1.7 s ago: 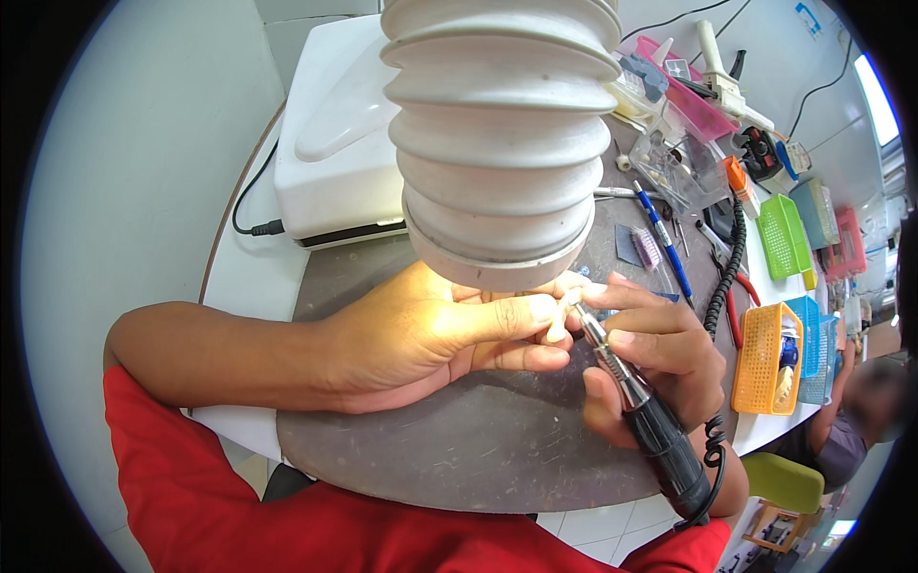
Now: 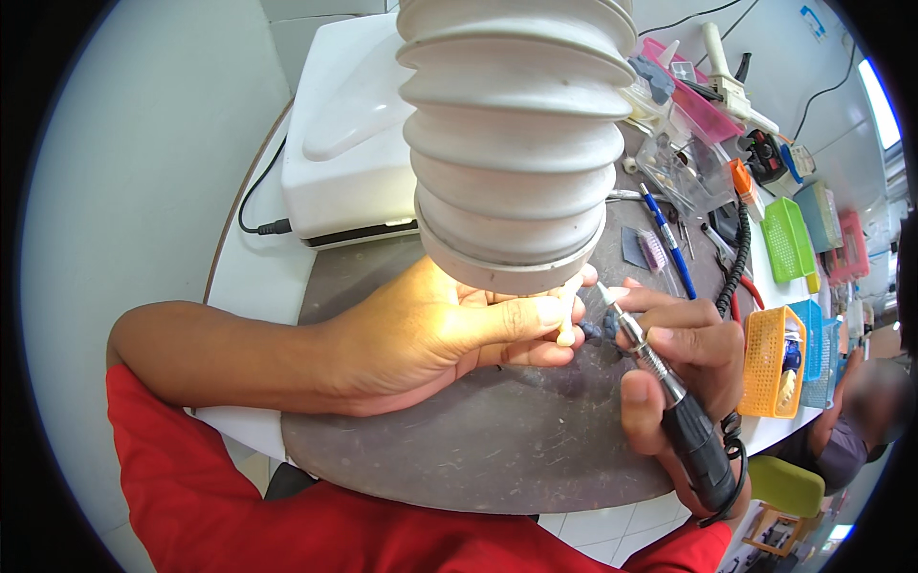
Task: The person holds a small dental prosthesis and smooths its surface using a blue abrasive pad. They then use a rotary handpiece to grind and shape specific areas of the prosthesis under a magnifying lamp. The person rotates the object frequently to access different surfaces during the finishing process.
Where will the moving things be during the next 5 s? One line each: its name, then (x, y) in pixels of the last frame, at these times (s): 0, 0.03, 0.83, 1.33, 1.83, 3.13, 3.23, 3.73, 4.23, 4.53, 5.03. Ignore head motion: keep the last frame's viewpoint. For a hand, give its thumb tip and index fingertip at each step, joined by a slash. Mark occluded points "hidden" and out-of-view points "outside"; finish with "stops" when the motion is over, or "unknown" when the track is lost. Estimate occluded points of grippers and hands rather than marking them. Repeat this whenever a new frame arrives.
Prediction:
left hand: (555, 311)/(583, 278) (555, 311)/(582, 278) (556, 324)/(560, 290) (555, 325)/(560, 277) (546, 323)/(558, 279) (548, 320)/(559, 275) (551, 321)/(561, 276) (552, 320)/(561, 276) (548, 323)/(558, 282) (551, 325)/(561, 278) (554, 323)/(561, 288)
right hand: (610, 383)/(655, 336) (613, 375)/(658, 332) (614, 364)/(646, 324) (607, 366)/(641, 331) stops

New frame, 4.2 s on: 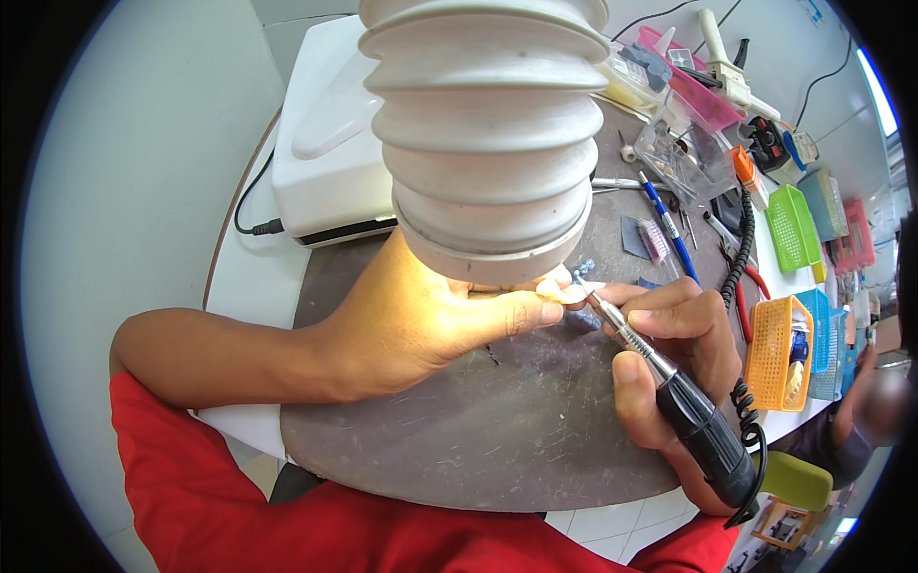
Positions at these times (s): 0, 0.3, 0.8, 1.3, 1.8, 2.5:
right hand: (609, 361)/(639, 322) (609, 362)/(639, 324) (609, 363)/(638, 323) (611, 361)/(641, 322) (608, 362)/(638, 323) (627, 355)/(661, 311)

